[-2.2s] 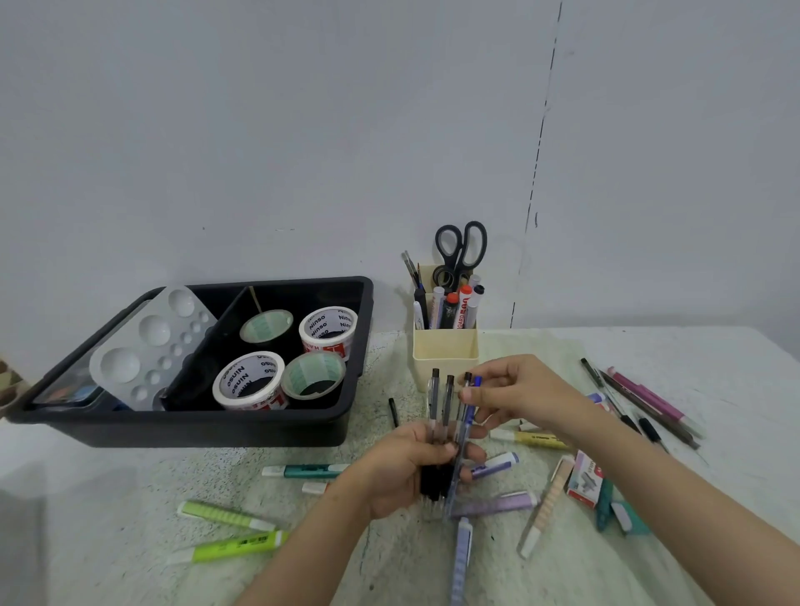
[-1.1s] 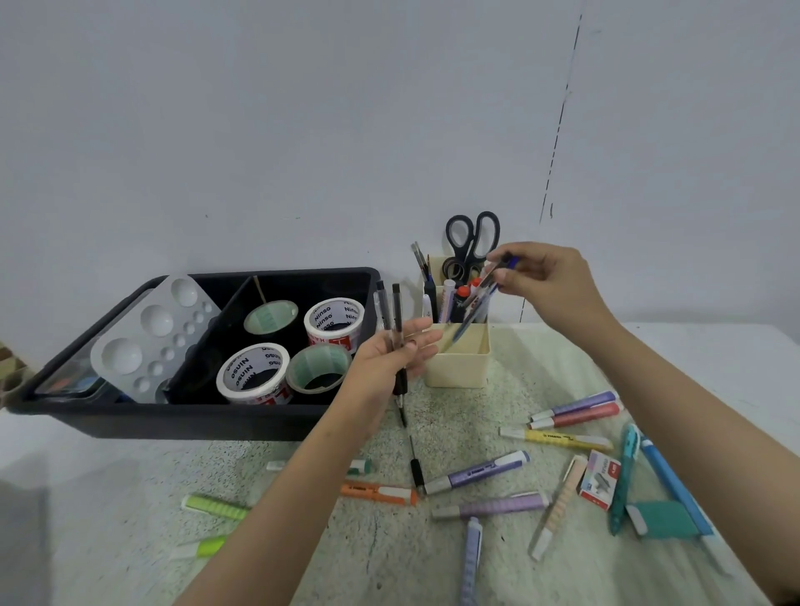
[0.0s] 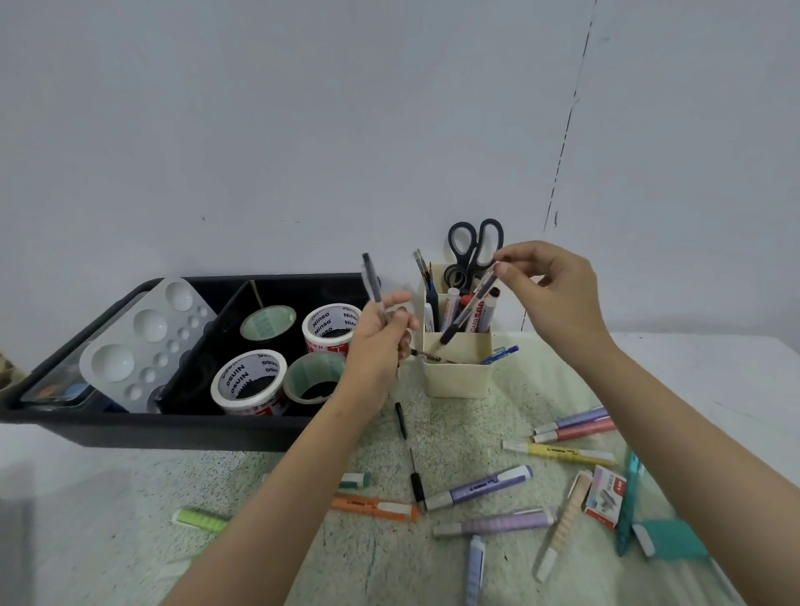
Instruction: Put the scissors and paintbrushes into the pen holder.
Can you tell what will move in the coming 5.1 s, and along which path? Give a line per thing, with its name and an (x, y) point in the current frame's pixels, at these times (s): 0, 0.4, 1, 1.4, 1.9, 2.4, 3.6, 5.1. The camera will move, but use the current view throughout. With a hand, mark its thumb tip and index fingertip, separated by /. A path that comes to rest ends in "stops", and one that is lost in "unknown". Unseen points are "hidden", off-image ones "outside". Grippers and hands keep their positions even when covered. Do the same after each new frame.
bunch of black ballpoint pens: (380, 300) (400, 292) (379, 304) (447, 335) (482, 346) (469, 338) (464, 349) (481, 355)
left hand: (402, 311)/(414, 299) (400, 298)/(407, 287) (379, 299)/(378, 287) (446, 325)/(447, 310) (473, 357)/(480, 324) (474, 351)/(479, 327) (473, 357)/(481, 343) (512, 407)/(526, 370)
right hand: (498, 264)/(493, 258) (472, 327)/(467, 319) (420, 351)/(416, 331) (486, 336)/(484, 323) (506, 359)/(504, 334) (501, 342)/(493, 330) (501, 344)/(488, 343) (639, 409)/(626, 399)

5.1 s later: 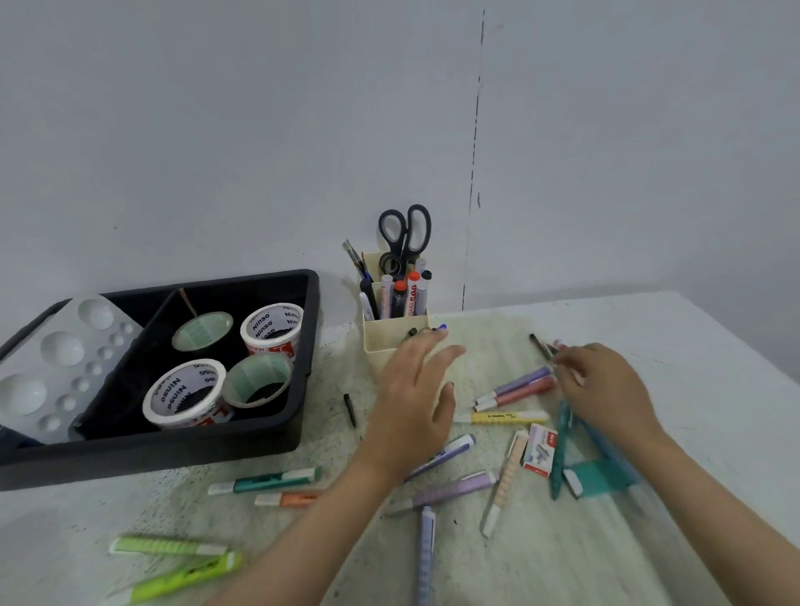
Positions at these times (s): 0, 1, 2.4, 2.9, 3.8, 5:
dark brown pen: hidden (546, 397) (482, 418) (460, 434) (297, 547) (354, 510)
clear pen with black grip: (603, 409) (603, 409) (485, 414) (466, 434) (314, 539) (370, 512)
clear pen with black grip: (542, 349) (542, 349) (557, 343) (478, 431) (329, 534) (382, 516)
clear pen with black grip: (350, 411) (350, 411) (350, 411) (350, 411) (352, 438) (395, 526)
left hand: (447, 380)/(455, 344) (558, 387)/(574, 378) (496, 393)/(513, 382) (478, 416)/(494, 400) (321, 517)/(341, 491) (392, 508)/(414, 483)
right hand: (562, 367)/(552, 360) (579, 340)/(579, 341) (577, 368)/(589, 382) (523, 432)/(530, 449) (354, 465)/(376, 466) (371, 452)/(377, 449)

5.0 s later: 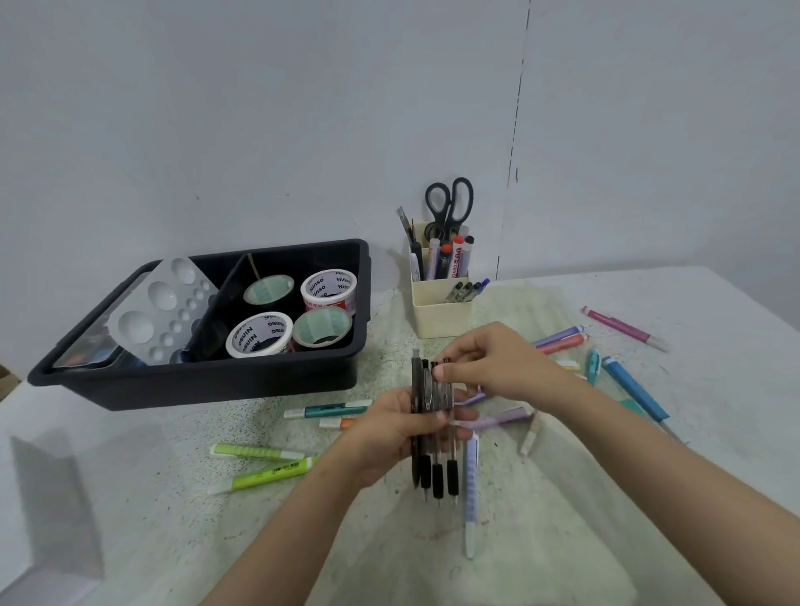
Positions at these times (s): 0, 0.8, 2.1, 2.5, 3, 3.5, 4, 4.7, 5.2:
dark brown pen: (416, 419) (386, 249) (420, 252) (422, 259) (421, 290) stops
clear pen with black grip: (436, 431) (445, 235) hidden hidden hidden hidden hidden hidden hidden
clear pen with black grip: (451, 431) (456, 240) hidden hidden hidden hidden hidden hidden hidden
teal pen: (592, 367) (592, 367) (592, 367) (592, 367) (592, 367) (592, 367) (589, 391) (505, 221) (441, 281)
left hand: (448, 418)/(466, 399) (394, 231)/(392, 225) (429, 256)/(436, 233) (433, 262)/(434, 240) (435, 297)/(442, 261) (432, 300)/(433, 265) (427, 363)/(420, 317) (408, 406)/(418, 382) (372, 406)/(386, 383)
right hand: (431, 372)/(435, 373) (460, 209)/(457, 207) (449, 239)/(440, 235) (458, 238)/(451, 236) (439, 269)/(432, 264) (575, 313)/(567, 317) (599, 364)/(606, 367) (509, 213)/(525, 164) (454, 269)/(445, 264)

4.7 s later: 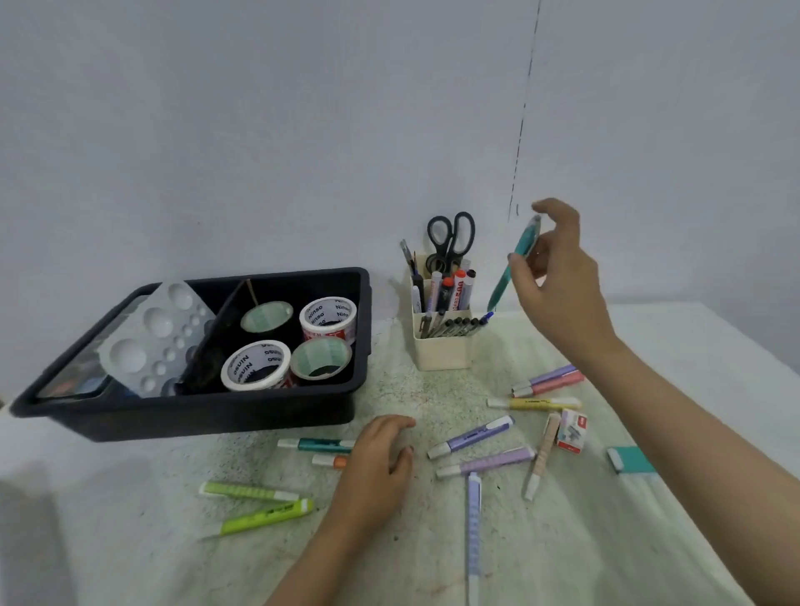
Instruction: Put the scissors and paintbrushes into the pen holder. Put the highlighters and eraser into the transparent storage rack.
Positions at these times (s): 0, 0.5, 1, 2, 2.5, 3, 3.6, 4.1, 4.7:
teal pen: (514, 264) (446, 316) (449, 318) (470, 317) stops
translucent storage rack: (25, 531) (25, 531) (25, 531) (25, 531) (47, 553) (236, 453) (513, 361) (603, 270) (560, 280)
left hand: (409, 443)/(420, 419) (372, 443)/(387, 418) (377, 441)/(390, 418) (48, 536)/outside outside outside/(80, 463) (527, 419)/(491, 304) (592, 341)/(597, 218) (533, 309)/(560, 212)
right hand: (517, 254)/(533, 208) (458, 304)/(448, 298) (466, 308)/(444, 294) (315, 500)/(295, 467) (272, 514)/(252, 486) (189, 486)/(231, 377) (555, 346)/(570, 280) (630, 259)/(674, 170) (575, 283)/(595, 223)

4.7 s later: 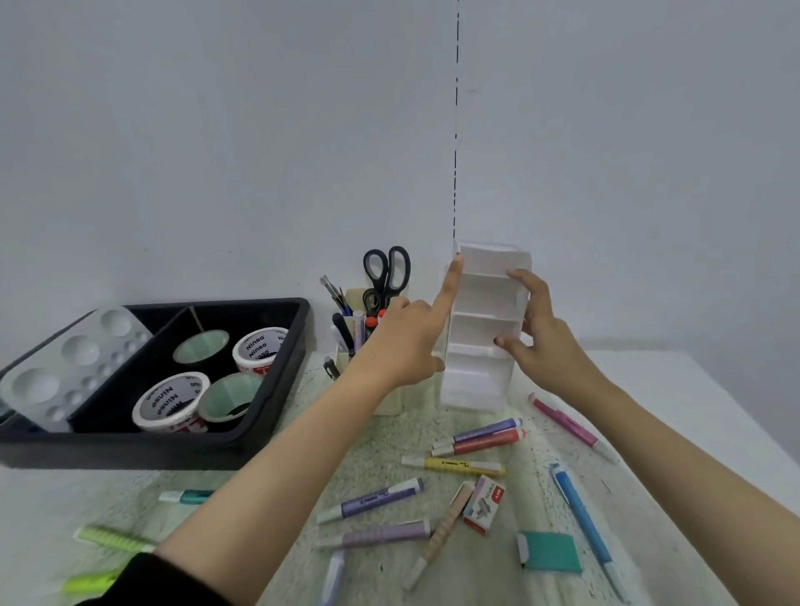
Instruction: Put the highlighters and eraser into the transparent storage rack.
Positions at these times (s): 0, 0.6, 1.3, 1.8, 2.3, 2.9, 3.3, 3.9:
translucent storage rack: (485, 327) (477, 334) (468, 342) stops
purple highlighter: (478, 434) (478, 434) (478, 434) (478, 434) (490, 430) (483, 429) (457, 343) (444, 269)
coral red highlighter: (480, 442) (480, 442) (480, 442) (480, 442) (496, 441) (545, 435) (533, 385) (512, 269)
left hand: (450, 359)/(457, 257) (450, 351)/(450, 258) (439, 357)/(435, 276) (440, 354)/(439, 271) (469, 412)/(490, 399) (460, 432)/(475, 411) (469, 355)/(475, 332) (449, 259)/(444, 212)
right hand: (495, 333)/(507, 268) (489, 342)/(492, 287) (490, 366)/(490, 308) (489, 361)/(493, 300) (519, 448)/(509, 437) (574, 426)/(567, 401) (568, 340)/(568, 340) (524, 248)/(511, 230)

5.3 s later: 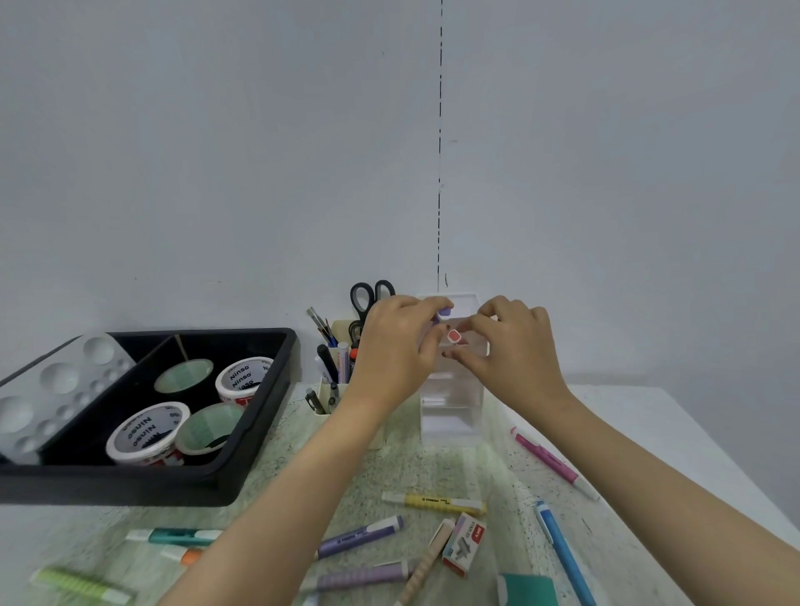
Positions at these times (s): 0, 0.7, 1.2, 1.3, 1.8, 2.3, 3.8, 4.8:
purple highlighter: (442, 312) (437, 334) (455, 337) (461, 337) (462, 334) (468, 340) (464, 337) hidden
coral red highlighter: (455, 336) (481, 337) (481, 339) (481, 339) (480, 339) (482, 339) (479, 336) hidden
magenta highlighter: (552, 461) (552, 461) (552, 461) (552, 461) (552, 461) (552, 461) (543, 454) (456, 334)
yellow highlighter: (434, 502) (434, 502) (434, 502) (434, 502) (434, 502) (434, 502) (481, 512) (406, 314)
left hand: (437, 322)/(444, 308) (433, 338)/(441, 327) (449, 342)/(455, 330) (454, 340)/(458, 330) (463, 339)/(461, 326) (468, 343)/(461, 337) (471, 494)/(494, 480) (397, 297)/(402, 274)
right hand: (448, 345)/(462, 335) (487, 343)/(485, 335) (481, 345)/(480, 342) (482, 344)/(478, 340) (482, 344)/(475, 340) (483, 344)/(476, 340) (536, 449)/(524, 433) (458, 334)/(441, 321)

